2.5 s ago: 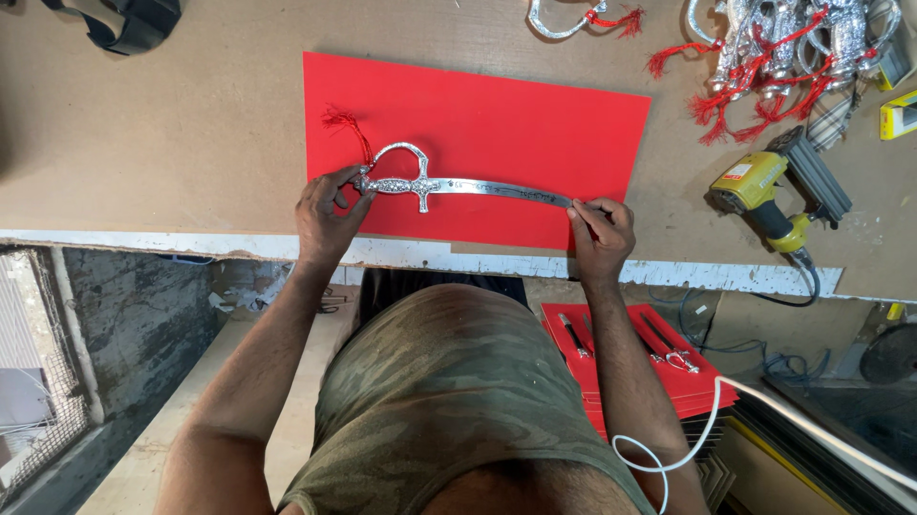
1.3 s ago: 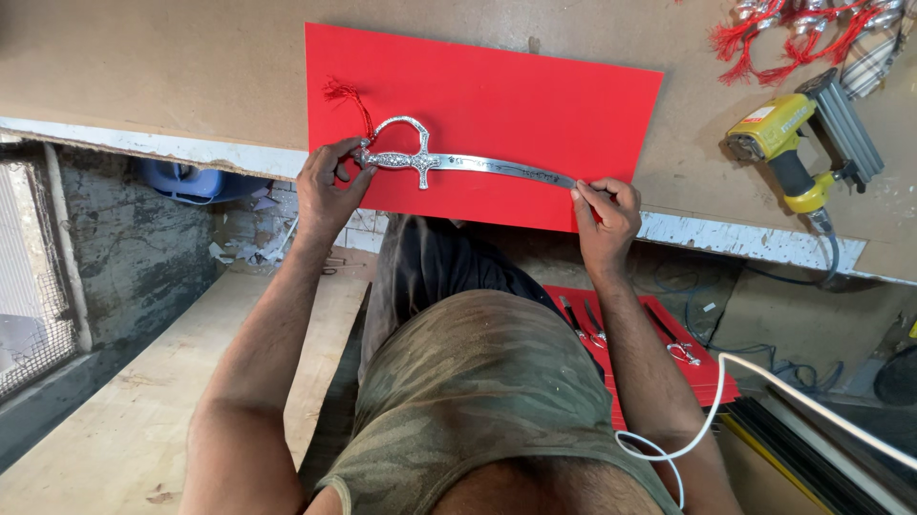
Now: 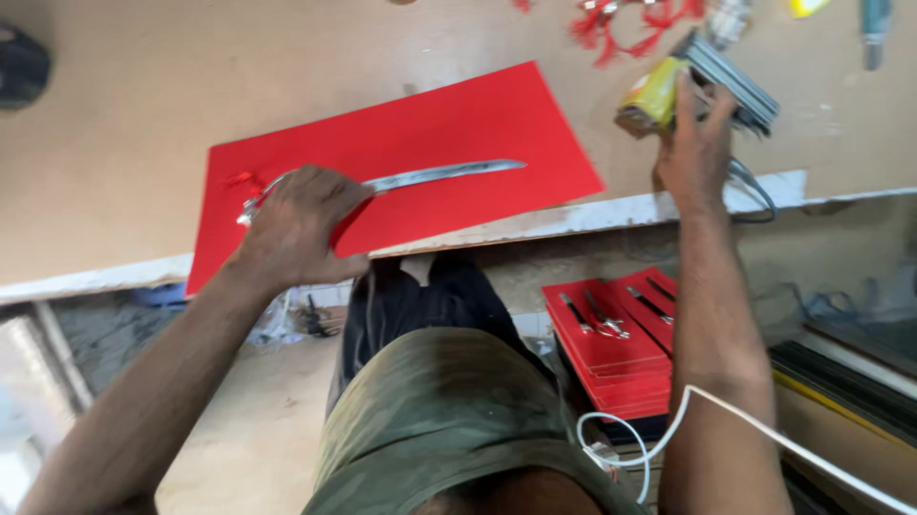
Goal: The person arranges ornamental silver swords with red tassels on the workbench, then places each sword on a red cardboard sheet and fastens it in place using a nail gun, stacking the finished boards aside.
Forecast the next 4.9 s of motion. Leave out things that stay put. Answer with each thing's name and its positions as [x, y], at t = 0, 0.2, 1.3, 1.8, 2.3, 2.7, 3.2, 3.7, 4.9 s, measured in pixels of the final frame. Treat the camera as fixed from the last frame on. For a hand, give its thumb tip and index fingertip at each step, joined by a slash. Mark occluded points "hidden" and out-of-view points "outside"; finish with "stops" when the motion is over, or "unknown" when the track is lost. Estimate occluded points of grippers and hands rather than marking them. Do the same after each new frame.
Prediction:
silver sword with red tassel: [384, 183] [374, 160] [401, 138] [401, 141] [402, 142] [375, 182] [387, 189] hidden [380, 121]
red cardboard sheet: [401, 172] [398, 150] [428, 127] [429, 130] [417, 136] [369, 155] [380, 153] hidden [352, 128]
yellow pneumatic nail gun: [691, 97] [651, 146] [414, 235] [405, 239] [409, 238] [649, 316] [685, 140] [683, 113] [683, 113]
black scabbard with silver ends: hidden hidden hidden hidden hidden outside outside outside [406, 240]
left hand: [384, 254]/[391, 169] [356, 231]/[367, 157] [334, 208]/[349, 149] [338, 212]/[351, 152] [342, 211]/[353, 152] [389, 255]/[385, 165] [435, 143]/[396, 22] unknown
right hand: [653, 108]/[681, 6] [624, 157]/[657, 104] [402, 202]/[401, 195] [394, 208]/[387, 213] [398, 206]/[394, 199] [636, 315]/[660, 289] [673, 128]/[684, 57] outside [433, 242]/[435, 203]

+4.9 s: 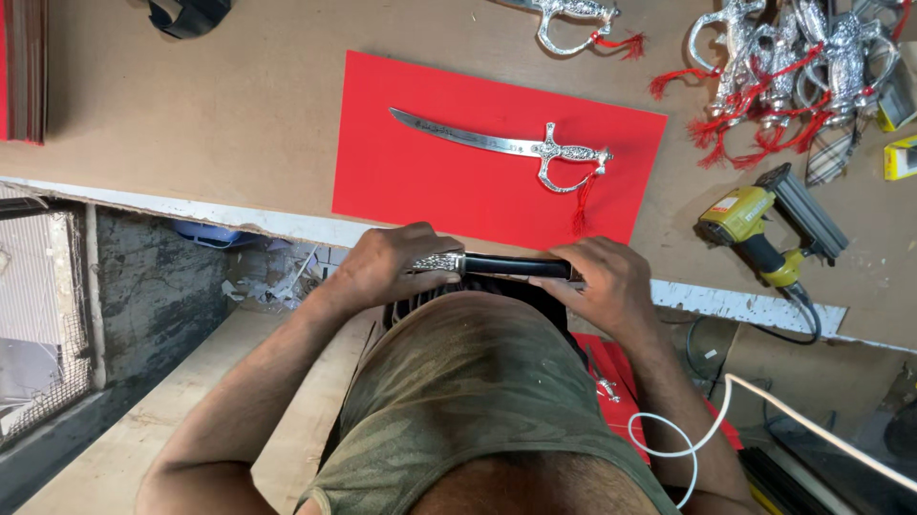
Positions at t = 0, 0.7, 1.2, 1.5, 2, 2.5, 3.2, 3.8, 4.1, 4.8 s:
red cardboard sheet: [494, 154] [494, 154] [494, 154] [494, 154] [494, 154] [489, 159] [503, 195] [503, 195] [503, 195] [500, 224]
black scabbard with silver ends: [494, 266] [464, 353] [451, 211] [459, 195] [468, 194] [467, 194] [467, 194] [491, 249] [489, 252] [483, 266]
left hand: [457, 283]/[468, 243] [403, 372]/[423, 328] [465, 225]/[461, 181] [459, 196]/[448, 119] [450, 177]/[444, 131] [417, 162]/[368, 78] [445, 228]/[434, 169] [468, 227]/[471, 191] [470, 237]/[467, 179] [433, 264]/[386, 196]
right hand: [532, 280]/[547, 248] [494, 376]/[514, 352] [471, 208]/[486, 170] [489, 176]/[524, 135] [518, 174]/[533, 163] [581, 183]/[620, 168] [544, 230]/[570, 209] [533, 227]/[550, 218] [535, 234]/[557, 218] [601, 277]/[640, 248]

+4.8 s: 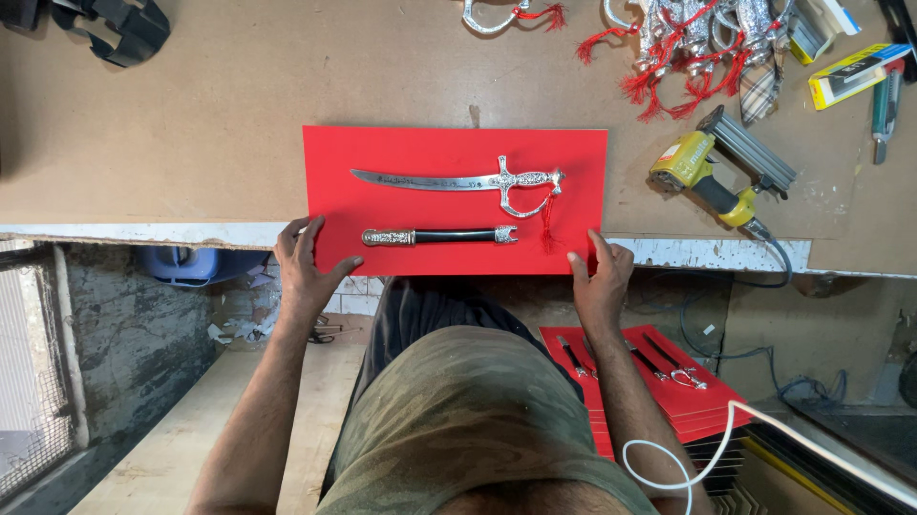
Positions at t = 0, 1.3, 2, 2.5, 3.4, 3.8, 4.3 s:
silver sword with red tassel: [461, 183] [494, 163] [503, 147] [502, 145] [499, 150] [489, 161] [466, 184]
red cardboard sheet: [456, 200] [476, 187] [495, 176] [506, 172] [503, 173] [494, 191] [461, 199]
yellow pneumatic nail gun: [712, 170] [719, 176] [495, 275] [480, 263] [467, 264] [483, 287] [518, 365]
black scabbard with silver ends: [438, 236] [471, 203] [475, 178] [475, 174] [475, 179] [476, 200] [446, 234]
left hand: [388, 239]/[331, 177] [474, 250]/[503, 186] [441, 216]/[466, 167] [440, 208]/[466, 163] [443, 214]/[467, 169] [459, 252]/[480, 195] [423, 250]/[450, 214]
right hand: [557, 231]/[589, 197] [692, 153]/[735, 72] [526, 256]/[530, 245] [516, 236]/[517, 229] [503, 233]/[502, 227] [519, 258]/[520, 240] [553, 339]/[555, 329]

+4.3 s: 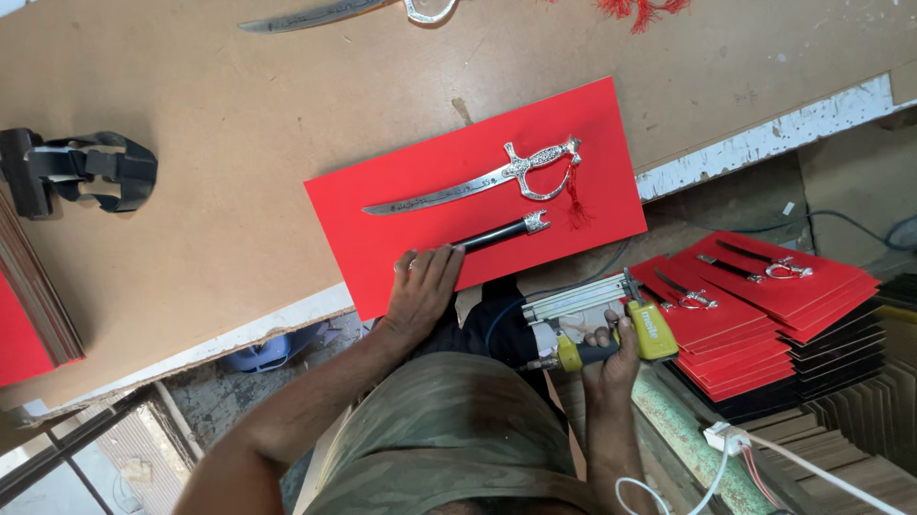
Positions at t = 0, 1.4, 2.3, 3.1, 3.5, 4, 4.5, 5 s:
silver sword with red tassel: [480, 183] [510, 126] [505, 130] [465, 189] [487, 188] [556, 143] outside [876, 261]
red cardboard sheet: [480, 197] [556, 137] [549, 144] [459, 209] [478, 216] [546, 158] [912, 425] [867, 274]
yellow pneumatic nail gun: [602, 332] [478, 270] [455, 273] [693, 282] [665, 106] [669, 77] stops
black scabbard with silver ends: [480, 240] [498, 164] [495, 164] [451, 245] [466, 247] [489, 209] [856, 373] [846, 267]
left hand: [465, 266]/[477, 221] [449, 240]/[446, 181] [453, 236]/[449, 177] [444, 291]/[423, 237] [478, 242]/[474, 231] [458, 218]/[450, 194] outside outside
right hand: [631, 299]/[628, 288] [491, 239]/[487, 237] [465, 243]/[463, 229] [690, 267]/[724, 232] [684, 99]/[692, 22] [734, 259]/[712, 228] outside [888, 284]/[880, 288]

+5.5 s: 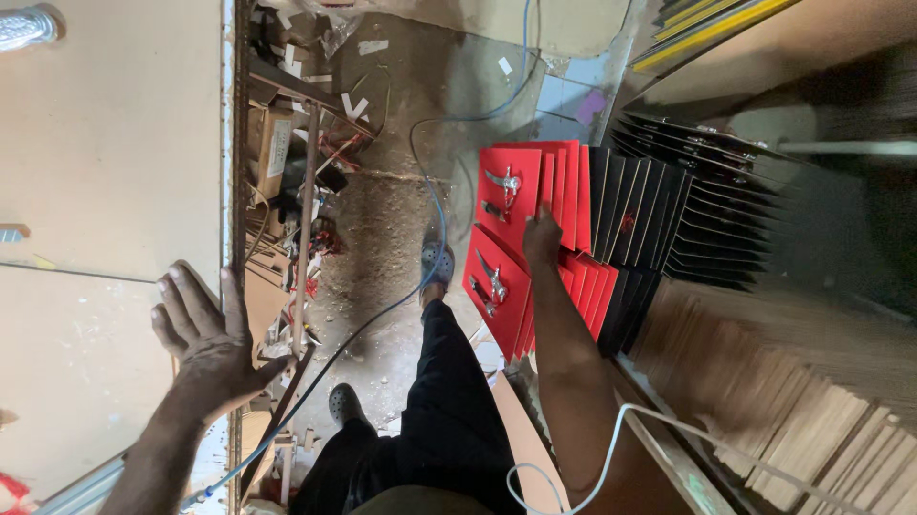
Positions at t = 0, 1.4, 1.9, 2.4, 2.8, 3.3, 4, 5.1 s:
left hand: [314, 358]/[228, 244] outside outside outside outside outside outside outside

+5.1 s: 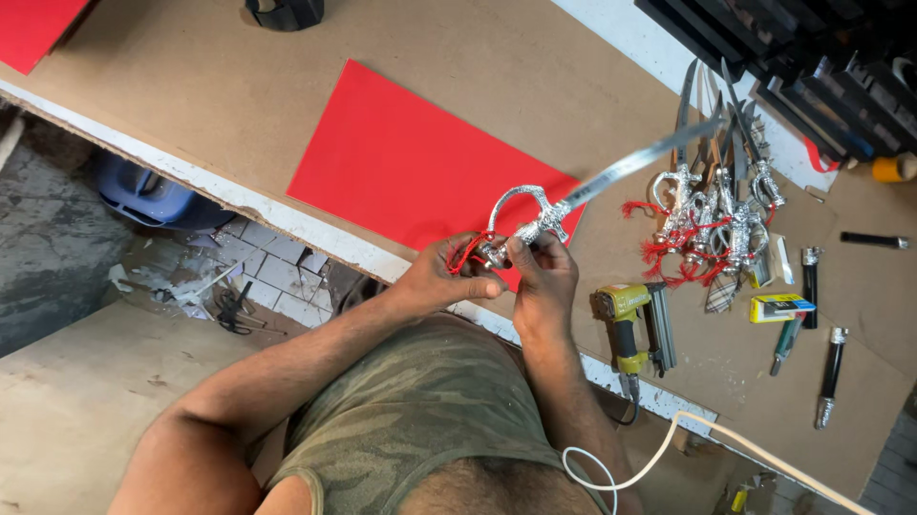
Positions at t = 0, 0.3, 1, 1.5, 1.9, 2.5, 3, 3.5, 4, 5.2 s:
red cardboard sheet: [430, 172] [430, 172] [430, 172] [430, 172] [430, 172] [430, 172] [430, 172] [430, 172] [430, 172] [455, 212]
silver sword with red tassel: [585, 193] [611, 271] [457, 224] [441, 205] [439, 207] [438, 207] [437, 213] [437, 214] [438, 213] [437, 241]
left hand: [504, 277]/[514, 250] [476, 253]/[493, 254] [390, 105]/[400, 144] [427, 112]/[394, 59] [413, 154]/[402, 102] [409, 160]/[392, 96] [411, 156]/[402, 121] [415, 155]/[407, 117] [420, 152]/[414, 110] [405, 202]/[408, 166]
right hand: [508, 219]/[515, 211] [591, 292]/[582, 244] [580, 232]/[574, 223] [518, 199]/[540, 182] [522, 197]/[542, 181] [473, 199]/[512, 175] [530, 207]/[538, 201] [532, 210]/[539, 203] [530, 204]/[539, 194] [523, 235]/[535, 224]

